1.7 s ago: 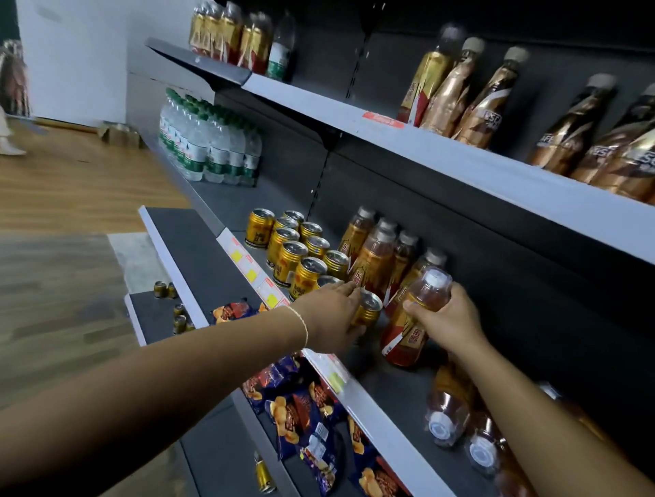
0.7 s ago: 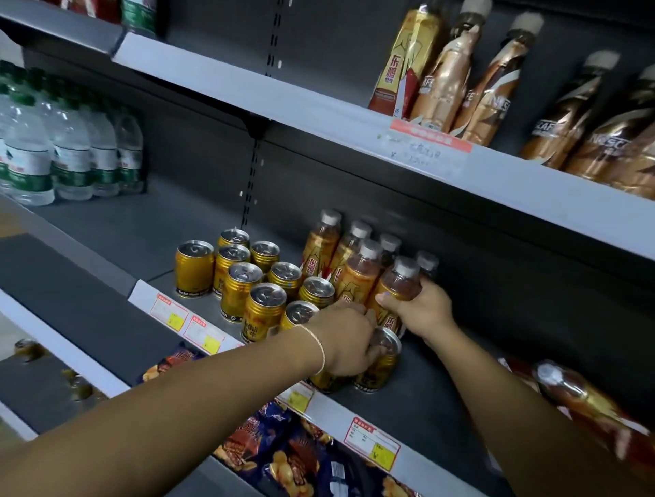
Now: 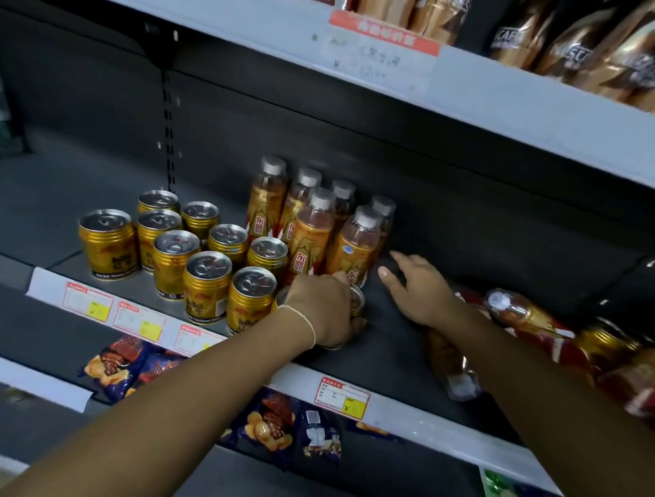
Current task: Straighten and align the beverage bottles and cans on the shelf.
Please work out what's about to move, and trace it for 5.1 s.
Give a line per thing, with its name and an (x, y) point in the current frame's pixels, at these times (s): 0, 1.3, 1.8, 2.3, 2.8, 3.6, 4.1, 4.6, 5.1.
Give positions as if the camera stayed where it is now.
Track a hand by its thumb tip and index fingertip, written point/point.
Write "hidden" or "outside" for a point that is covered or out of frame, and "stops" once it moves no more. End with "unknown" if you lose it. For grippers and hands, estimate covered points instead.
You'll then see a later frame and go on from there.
short gold can: (348, 310) outside outside outside outside outside outside hidden hidden
left hand: (366, 314)/(338, 278) outside outside outside outside outside outside outside outside
right hand: (382, 271)/(394, 253) outside outside outside outside outside outside outside outside

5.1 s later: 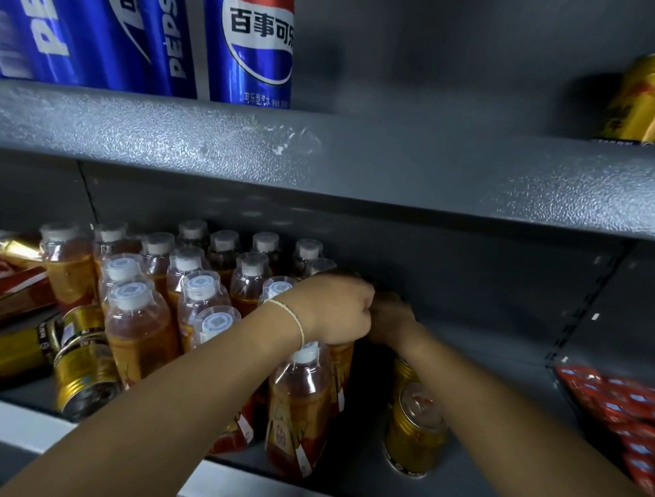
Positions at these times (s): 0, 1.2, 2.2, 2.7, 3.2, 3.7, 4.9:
amber drink bottle with gold and red label: (342, 364) (347, 339) outside outside outside outside outside
left hand: (361, 303)/(365, 305) (328, 318)/(320, 317) (109, 430)/(155, 379) outside outside outside outside
right hand: (348, 311)/(357, 288) (332, 364)/(324, 336) (114, 487)/(182, 420) outside outside outside outside

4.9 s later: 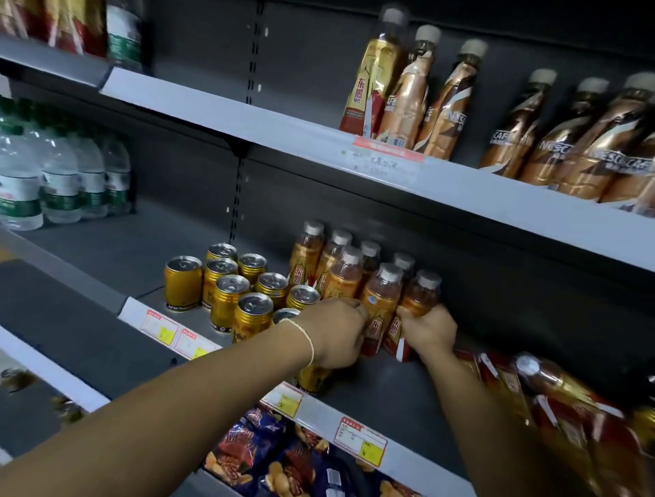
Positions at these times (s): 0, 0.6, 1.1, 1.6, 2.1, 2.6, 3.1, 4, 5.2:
short gold can: (313, 375) (313, 375) (371, 407) (443, 446) outside outside hidden outside outside
left hand: (363, 332)/(364, 311) (344, 336)/(345, 316) (349, 362)/(345, 330) (354, 373)/(356, 338) (577, 491)/(535, 429) outside unknown
right hand: (397, 306)/(415, 314) (399, 336)/(415, 332) (392, 353)/(404, 348) (430, 361)/(442, 344) outside/(635, 471) outside unknown

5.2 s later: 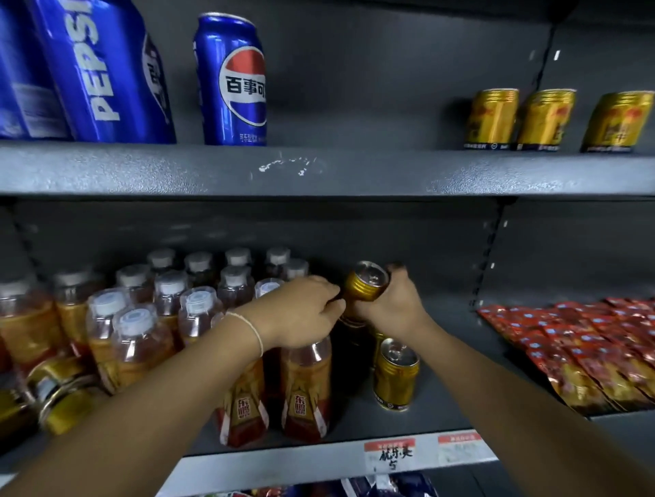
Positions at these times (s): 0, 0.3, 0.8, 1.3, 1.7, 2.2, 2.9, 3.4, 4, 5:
short gold can: (361, 292) (343, 307) (335, 315) (335, 320) (336, 322) hidden hidden hidden hidden hidden
amber drink bottle with gold and red label: (306, 383) (306, 383) (308, 384) (315, 380) (309, 390) (267, 406) outside hidden outside outside
left hand: (341, 302)/(332, 299) (342, 313)/(336, 304) (341, 317)/(331, 325) (345, 318)/(328, 331) (346, 326)/(326, 331) (307, 313)/(284, 332) outside unknown
right hand: (346, 306)/(373, 276) (331, 326)/(342, 308) (326, 333)/(339, 306) (328, 332)/(340, 302) (331, 336)/(340, 304) (328, 342)/(327, 292) outside outside outside outside

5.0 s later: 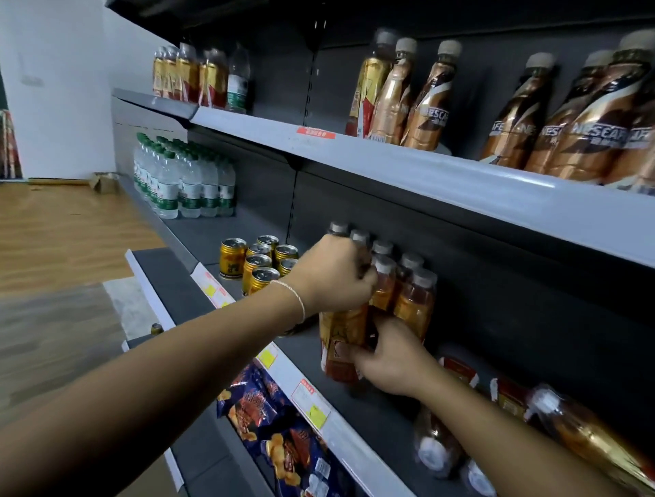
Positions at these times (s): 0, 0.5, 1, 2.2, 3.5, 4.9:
amber drink bottle with gold and red label: (344, 327) (309, 251) (303, 218) (320, 247) (300, 247) hidden
left hand: (375, 263)/(352, 279) (335, 209)/(332, 214) (321, 188)/(322, 190) (331, 240)/(336, 220) (291, 321)/(308, 280) unknown
right hand: (335, 344)/(344, 316) (311, 261)/(325, 259) (326, 225)/(343, 215) (339, 250)/(348, 239) (329, 279)/(343, 247) unknown

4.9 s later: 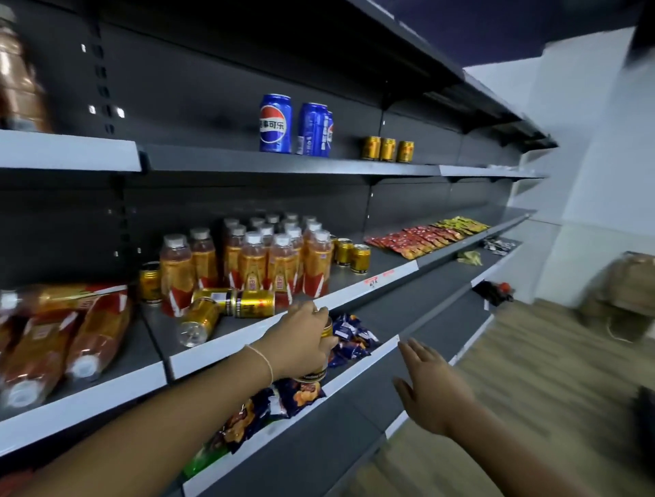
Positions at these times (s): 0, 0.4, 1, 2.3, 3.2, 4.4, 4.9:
short gold can: (317, 354) (351, 320) (360, 279) hidden (342, 259) stops
amber drink bottle with gold and red label: hidden hidden hidden (318, 236) (319, 237) (365, 233) (334, 298)
left hand: (337, 334)/(325, 308) (366, 302)/(356, 289) (369, 271)/(359, 260) (351, 254)/(341, 242) (349, 266)/(342, 239) (370, 278)/(354, 262) (315, 335)/(287, 318)
right hand: (393, 371)/(400, 333) (402, 332)/(407, 307) (386, 285)/(389, 264) (356, 248)/(347, 240) (319, 236)/(309, 225) (355, 229)/(359, 212) (321, 296)/(316, 270)

